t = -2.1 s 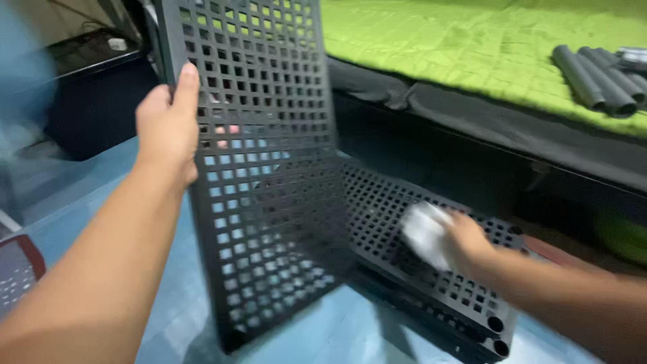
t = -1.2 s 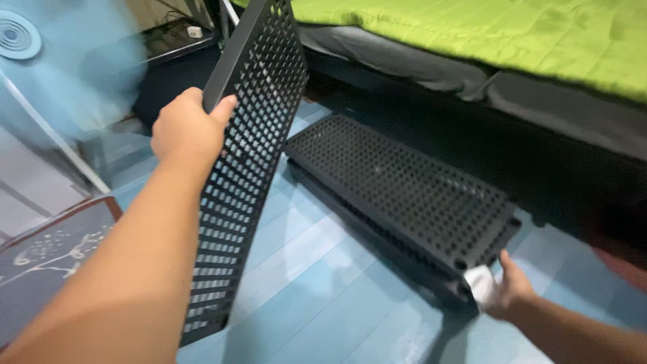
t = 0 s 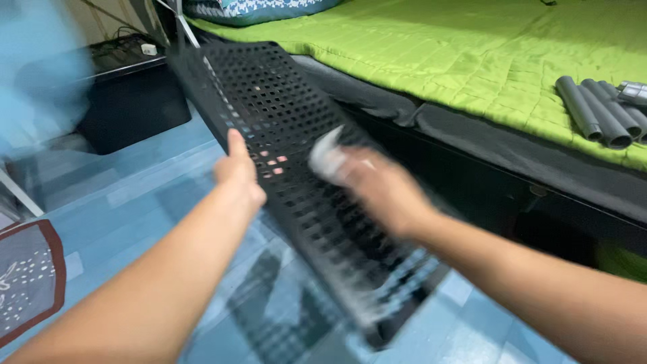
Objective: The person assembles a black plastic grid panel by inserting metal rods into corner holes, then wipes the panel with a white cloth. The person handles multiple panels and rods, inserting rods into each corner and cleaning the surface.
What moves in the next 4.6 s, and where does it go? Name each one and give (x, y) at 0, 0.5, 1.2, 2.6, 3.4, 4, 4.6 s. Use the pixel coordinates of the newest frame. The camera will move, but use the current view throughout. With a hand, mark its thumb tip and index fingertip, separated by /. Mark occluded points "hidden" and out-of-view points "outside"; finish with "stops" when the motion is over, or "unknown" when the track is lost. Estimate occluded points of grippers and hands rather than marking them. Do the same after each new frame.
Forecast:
black plastic grid panel: (308, 187) (333, 177) (338, 149) (320, 194) (299, 180) (305, 138) (353, 110)
white cloth: (329, 159) (378, 148) (426, 144) (425, 148) (415, 136) (462, 125) (432, 175)
left hand: (231, 132)/(249, 147) (258, 134)/(282, 147) (249, 107)/(276, 117) (159, 70)/(134, 87) (64, 36)/(110, 86) (74, 61)/(63, 94) (295, 91)/(297, 94)
right hand: (360, 169)/(352, 156) (346, 185)/(343, 151) (413, 139)/(407, 143) (404, 159)/(413, 144) (425, 121)/(418, 118) (430, 140)/(446, 150) (451, 110)/(423, 139)

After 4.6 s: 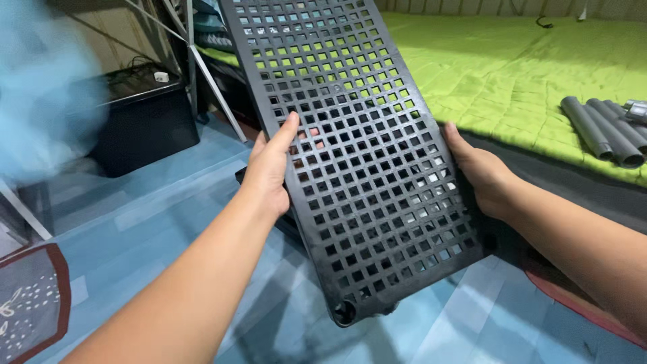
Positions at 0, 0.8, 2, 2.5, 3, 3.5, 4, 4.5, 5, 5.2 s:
black plastic grid panel: (349, 131) (346, 132) (300, 122) (366, 145) (392, 165) (404, 176) (412, 186) (407, 189) (448, 192) (449, 198)
white cloth: (430, 192) (373, 197) (401, 165) (416, 140) (431, 121) (443, 99) (476, 89) (459, 98) (405, 99) (513, 62)
left hand: (293, 116)/(295, 119) (285, 110)/(302, 122) (233, 128)/(259, 130) (304, 126)/(323, 133) (332, 134)/(346, 150) (342, 142)/(360, 158) (343, 141)/(363, 158) (360, 157)/(361, 160) (389, 190)/(385, 180) (400, 204)/(393, 191)
right hand: (444, 129)/(420, 157) (345, 264)/(326, 211) (385, 227)/(372, 168) (383, 180)/(391, 128) (387, 152)/(407, 106) (404, 124)/(430, 78) (436, 110)/(458, 70) (418, 126)/(427, 86) (395, 151)/(390, 93) (444, 74)/(478, 14)

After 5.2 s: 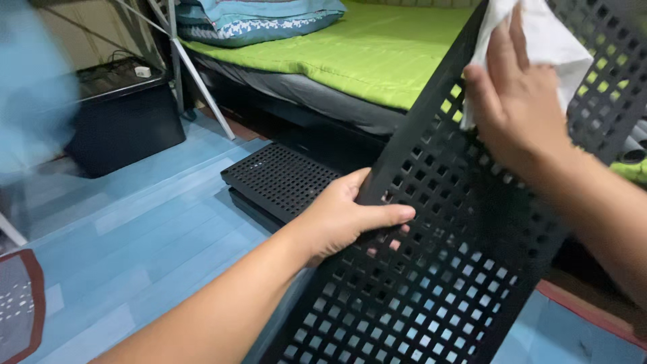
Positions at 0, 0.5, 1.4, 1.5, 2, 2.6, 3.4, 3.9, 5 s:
black plastic grid panel: (460, 207) (445, 213) (425, 203) (420, 197) (417, 196) (409, 208) (408, 218) (387, 210) (373, 220)
white cloth: (531, 56) (547, 33) (370, 131) (409, 88) (385, 116) (569, 41) (454, 47) (498, 73) (448, 154)
left hand: (405, 213)/(397, 198) (395, 214)/(390, 199) (373, 184)/(373, 177) (368, 179)/(367, 172) (364, 177)/(362, 167) (339, 224)/(340, 214) (350, 95)/(368, 102) (320, 100)/(344, 116) (299, 112)/(325, 131)
right hand: (453, 70)/(491, 3) (484, 72)/(477, 61) (390, 166)/(363, 130) (423, 132)/(406, 101) (387, 169)/(376, 135) (559, 52)/(571, 49) (414, 48)/(421, 49) (438, 101)/(470, 54) (419, 159)/(453, 124)

